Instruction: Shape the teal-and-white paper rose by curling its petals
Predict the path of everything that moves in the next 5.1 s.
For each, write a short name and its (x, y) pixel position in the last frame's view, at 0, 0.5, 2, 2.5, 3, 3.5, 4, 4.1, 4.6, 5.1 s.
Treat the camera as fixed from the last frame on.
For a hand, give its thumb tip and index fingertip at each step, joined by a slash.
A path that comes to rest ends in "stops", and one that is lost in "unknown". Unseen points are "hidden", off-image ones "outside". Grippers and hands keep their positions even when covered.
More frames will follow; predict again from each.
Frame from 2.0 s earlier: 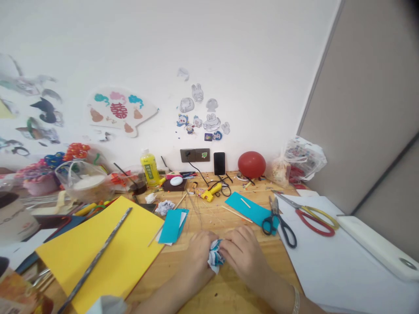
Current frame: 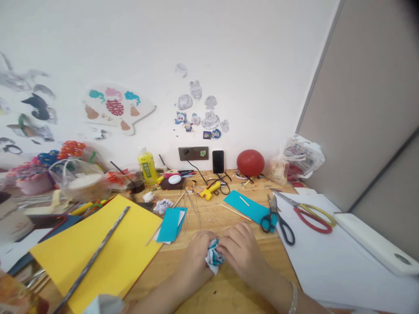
short wooden stick: hidden hidden hidden (217, 241) (227, 244) hidden hidden hidden hidden (228, 242)
right hand: (220, 244)/(220, 250) (225, 239)/(220, 244) (211, 254)/(219, 245) (219, 244)/(211, 240) (221, 241)/(218, 244) (219, 248)/(221, 253) (222, 237)/(224, 244) (221, 241)/(223, 245) (222, 242)/(228, 249) (222, 245)/(225, 250)

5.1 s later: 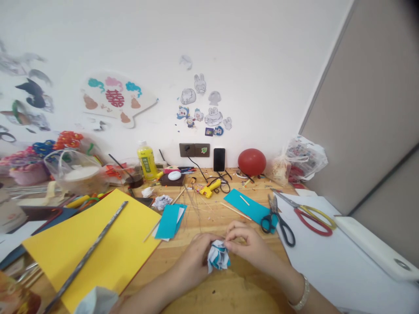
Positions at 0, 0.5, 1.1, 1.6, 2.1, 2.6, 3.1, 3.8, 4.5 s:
teal-and-white paper rose: (218, 256) (219, 259) (217, 254) (216, 251) (213, 246) (212, 251) stops
left hand: (215, 263)/(223, 247) (211, 262)/(226, 252) (223, 264)/(222, 246) (222, 264)/(220, 246) (220, 259)/(216, 240) (222, 273)/(218, 244) (223, 268)/(218, 244) (224, 271)/(218, 244) (220, 276)/(218, 243)
right hand: (223, 244)/(225, 249) (224, 244)/(227, 255) (225, 244)/(227, 248) (229, 235)/(232, 243) (226, 237)/(228, 242) (223, 240)/(226, 248) (222, 243)/(224, 247) (224, 242)/(227, 249) (226, 241)/(230, 248)

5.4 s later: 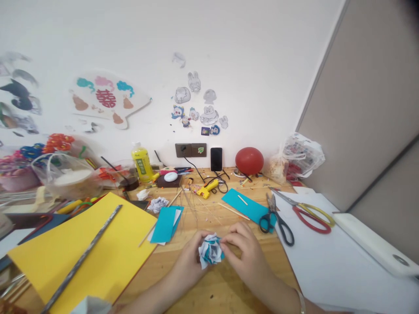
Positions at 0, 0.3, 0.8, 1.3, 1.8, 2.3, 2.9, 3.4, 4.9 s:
teal-and-white paper rose: (211, 250) (211, 251) (209, 247) (205, 246) (205, 245) (206, 248) (205, 246) stops
left hand: (217, 260)/(214, 240) (218, 264)/(215, 243) (219, 267)/(214, 241) (221, 266)/(212, 233) (219, 259)/(210, 235) (223, 264)/(213, 240) (221, 257)/(211, 238) (216, 256)/(210, 238) (218, 257)/(207, 228)
right hand: (224, 243)/(221, 248) (222, 242)/(224, 252) (226, 239)/(228, 248) (217, 246)/(221, 253) (219, 242)/(222, 248) (215, 248)/(218, 251) (220, 247)/(221, 251) (219, 248)/(220, 250) (224, 238)/(222, 223)

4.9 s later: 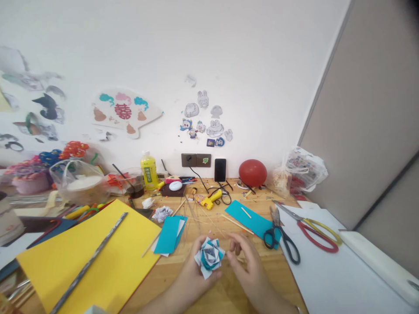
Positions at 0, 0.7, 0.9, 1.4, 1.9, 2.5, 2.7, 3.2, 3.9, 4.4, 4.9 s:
teal-and-white paper rose: (210, 256) (213, 250) (211, 253) (212, 256) (212, 259) (211, 255) (216, 248) (221, 237) (232, 230) stops
white paper rose: (162, 214) (162, 214) (162, 214) (162, 214) (162, 214) (162, 214) (162, 214) (163, 214) (208, 232) (207, 231) (206, 241)
left hand: (223, 271)/(211, 240) (226, 270)/(215, 234) (226, 272)/(215, 237) (228, 276)/(218, 240) (229, 275)/(220, 246) (224, 279)/(217, 240) (204, 265)/(199, 221) (161, 223)/(164, 208) (207, 242)/(205, 220) (207, 241)/(204, 221) (200, 248)/(207, 231)
right hand: (229, 251)/(226, 235) (224, 244)/(215, 239) (222, 248)/(213, 239) (223, 250)/(212, 243) (221, 253)/(210, 247) (221, 263)/(209, 246) (225, 253)/(215, 245) (229, 244)/(221, 239) (229, 244)/(230, 218) (229, 246)/(230, 219) (234, 245)/(232, 220)

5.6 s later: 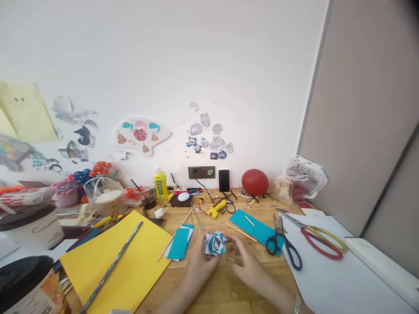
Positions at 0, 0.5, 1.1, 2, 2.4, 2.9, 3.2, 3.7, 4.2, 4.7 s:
teal-and-white paper rose: (215, 244) (217, 246) (222, 251) (221, 251) (221, 252) (221, 253) (223, 253) stops
short wooden stick: (232, 260) (236, 240) (232, 248) (229, 253) (229, 254) (230, 256) (231, 253) (234, 250) stops
left hand: (218, 252)/(216, 236) (216, 254)/(219, 240) (217, 260)/(223, 241) (221, 253)/(224, 245) (221, 253)/(225, 245) (221, 254)/(225, 245) (223, 267)/(227, 242) (227, 271)/(228, 245) (223, 267)/(225, 243) (223, 269)/(227, 243)
right hand: (230, 264)/(224, 237) (240, 242)/(235, 245) (231, 253)/(229, 249) (233, 255)/(228, 256) (233, 256)/(227, 256) (235, 258)/(227, 260) (231, 257)/(226, 254) (235, 248)/(231, 251) (238, 247)/(234, 250) (237, 250)/(232, 253)

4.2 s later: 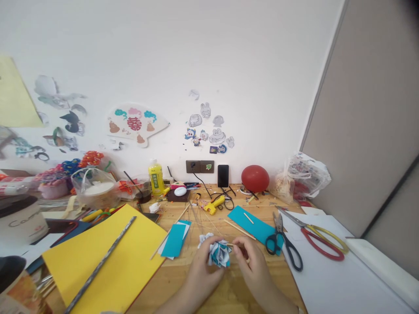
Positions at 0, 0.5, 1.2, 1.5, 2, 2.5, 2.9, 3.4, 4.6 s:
teal-and-white paper rose: (219, 254) (221, 255) (222, 257) (222, 257) (223, 260) stops
short wooden stick: (234, 246) (234, 248) (232, 250) (232, 250) (236, 254) (235, 252) (236, 253) stops
left hand: (221, 267)/(223, 242) (220, 269)/(225, 242) (217, 270)/(225, 243) (218, 269)/(226, 243) (221, 269)/(227, 246) (220, 273)/(226, 246) (223, 273)/(227, 251) (222, 275)/(227, 259) (219, 274)/(227, 252)
right hand: (236, 247)/(232, 249) (236, 250)/(231, 253) (232, 252)/(233, 255) (231, 252)/(234, 260) (230, 251)/(241, 270) (232, 250)/(235, 254) (233, 250)/(236, 259) (231, 252)/(237, 265) (231, 256)/(228, 257)

